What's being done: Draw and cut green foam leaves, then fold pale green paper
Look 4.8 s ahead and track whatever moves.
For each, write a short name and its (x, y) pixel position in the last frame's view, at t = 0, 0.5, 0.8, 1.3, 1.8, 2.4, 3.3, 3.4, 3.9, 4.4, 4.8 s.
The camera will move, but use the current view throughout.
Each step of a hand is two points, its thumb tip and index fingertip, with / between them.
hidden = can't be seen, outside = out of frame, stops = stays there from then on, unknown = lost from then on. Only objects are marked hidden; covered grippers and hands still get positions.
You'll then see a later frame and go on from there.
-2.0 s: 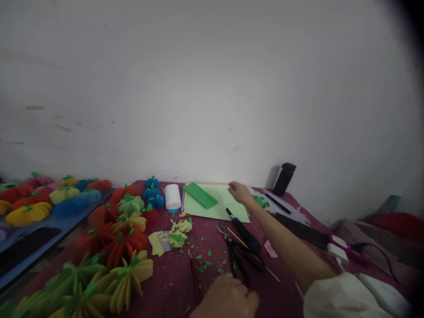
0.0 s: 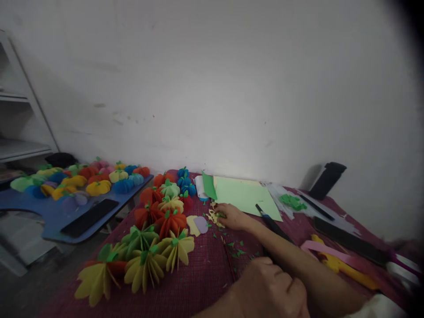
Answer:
black scissors: (269, 243) (269, 243) (269, 243) (269, 243) (269, 243) (272, 247) (310, 254) (311, 254) (276, 251) (244, 235) (245, 236)
red pencil: (227, 259) (227, 259) (227, 259) (233, 288) (216, 301) (212, 280) (228, 306) stops
left hand: (302, 299)/(293, 297) (290, 281)/(284, 282) (238, 242)/(245, 240) (231, 278)/(229, 282) (206, 287)/(211, 294) outside (296, 313)/(294, 277) (298, 315)/(295, 278) (237, 241)/(231, 243) (247, 250)/(251, 246) (246, 252)/(249, 254)
right hand: (220, 218)/(214, 213) (220, 221)/(215, 209) (268, 262)/(260, 265) (244, 242)/(234, 236) (228, 267)/(224, 249) (275, 255)/(275, 247) (317, 258)/(299, 244) (317, 261)/(299, 246) (281, 263)/(270, 249) (254, 234)/(253, 230) (279, 231)/(281, 227)

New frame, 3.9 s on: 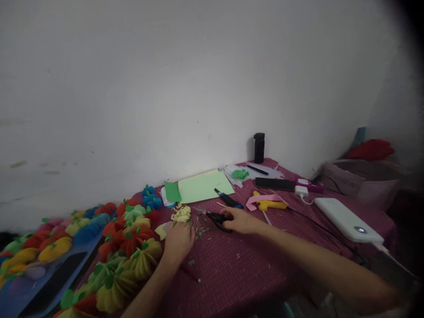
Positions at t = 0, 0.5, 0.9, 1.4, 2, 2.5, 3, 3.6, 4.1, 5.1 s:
black scissors: (216, 218) (200, 219) stops
black and blue utility knife: (229, 200) (229, 200) (226, 197) (243, 203) (252, 220) (244, 198) (248, 203) stops
pale green paper sheet: (204, 186) (204, 186) (204, 186) (204, 186) (204, 186) (204, 186) (203, 187) (206, 185) (209, 185) (220, 161)
left hand: (194, 226)/(192, 230) (200, 229)/(204, 224) (201, 231)/(205, 231) (201, 232)/(205, 232) (203, 232)/(207, 234) (203, 233)/(207, 235) (201, 231)/(205, 234) (202, 232)/(205, 235) (202, 232)/(204, 236) (200, 238)/(208, 227)
right hand: (224, 224)/(218, 219) (208, 214)/(209, 211) (229, 202)/(231, 198) (244, 210)/(247, 207) (254, 227)/(251, 220) (243, 202)/(245, 199) (219, 198)/(218, 193) (201, 202)/(201, 198) (206, 199)/(206, 194) (233, 158)/(231, 161)

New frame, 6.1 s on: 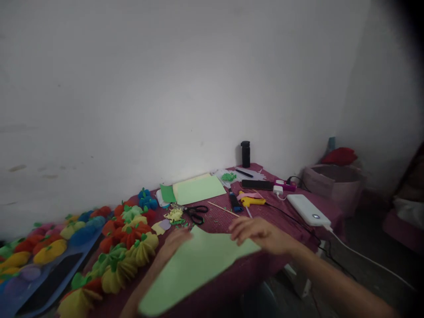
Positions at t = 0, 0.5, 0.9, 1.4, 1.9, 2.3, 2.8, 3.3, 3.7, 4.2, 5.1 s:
pale green paper sheet: (199, 263) (230, 266) (234, 264) (227, 255) (220, 239) (218, 240) (216, 239) (216, 238) (216, 238) (217, 236) (216, 240)
red pencil: (176, 252) (176, 252) (176, 252) (180, 265) (176, 246) stops
right hand: (249, 243)/(238, 248) (258, 260)/(249, 260) (265, 267)/(255, 259) (265, 268)/(254, 257) (251, 250)/(250, 259) (246, 240)/(252, 248) (240, 232)/(241, 235) (241, 232)/(238, 226) (241, 232)/(240, 234) stops

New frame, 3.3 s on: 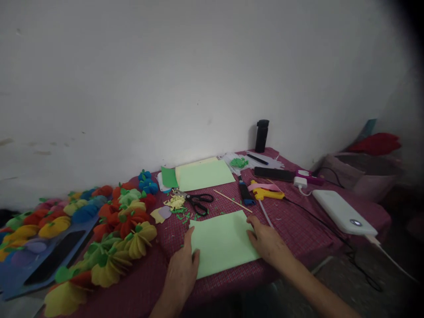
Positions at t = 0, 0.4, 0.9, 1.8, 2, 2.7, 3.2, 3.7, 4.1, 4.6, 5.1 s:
left hand: (195, 251)/(191, 229) (195, 252)/(196, 233) (237, 271)/(238, 242) (257, 285)/(244, 244) (256, 285)/(243, 245) (248, 284)/(245, 248) (255, 298)/(244, 249) (224, 312)/(214, 268) outside/(200, 281) (229, 310)/(220, 265) (233, 315)/(228, 269)
right hand: (251, 231)/(248, 222) (251, 231)/(249, 232) (251, 230)/(250, 234) (250, 231)/(249, 232) (250, 231)/(248, 232) (240, 283)/(232, 253) (254, 303)/(247, 259) (258, 299)/(251, 259) (260, 299)/(252, 260) (262, 289)/(258, 252) (263, 292)/(248, 262)

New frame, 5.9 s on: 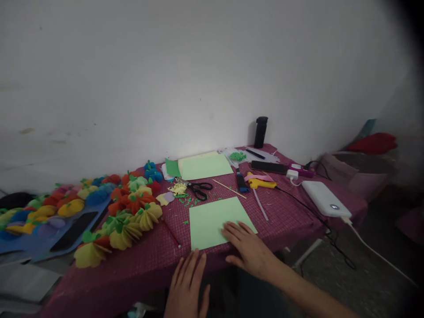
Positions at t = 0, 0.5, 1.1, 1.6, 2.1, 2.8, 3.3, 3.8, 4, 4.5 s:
pale green paper sheet: (220, 221) (223, 219) (230, 230) (229, 232) (227, 228) (226, 220) stops
left hand: (200, 280)/(205, 255) (187, 273)/(190, 252) (202, 229)/(210, 226) (208, 227)/(213, 233) (209, 225)/(213, 227) (210, 232)/(207, 223) (219, 243)/(223, 230) (222, 243)/(226, 234) (222, 244)/(226, 235) (223, 242)/(226, 228)
right hand: (229, 257)/(221, 231) (255, 226)/(244, 221) (251, 222)/(242, 223) (248, 222)/(246, 211) (231, 258)/(223, 256) (239, 231)/(246, 243) (237, 236)/(243, 249) (235, 241)/(236, 249) (237, 237)/(243, 253) (236, 251)/(230, 246)

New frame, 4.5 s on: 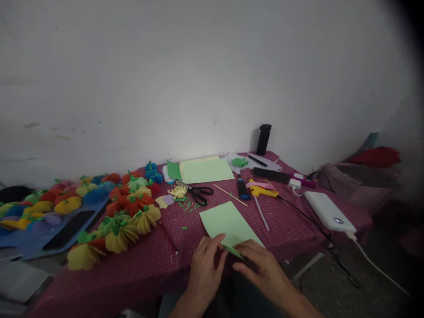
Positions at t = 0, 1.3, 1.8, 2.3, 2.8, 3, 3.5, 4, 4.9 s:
pale green paper sheet: (227, 228) (252, 241) (238, 237) (218, 234) (215, 232) (214, 231) (215, 237) (217, 239) (215, 234)
left hand: (223, 251)/(227, 237) (206, 253)/(206, 261) (217, 264)/(214, 279) (212, 264)/(206, 278) unknown
right hand: (236, 262)/(230, 256) (283, 205)/(276, 204) (239, 197)/(235, 193) (238, 226)/(231, 218) (232, 231)/(226, 224) (232, 231)/(226, 224) (239, 240)/(229, 232) (247, 254)/(234, 242) (252, 259)/(240, 251)

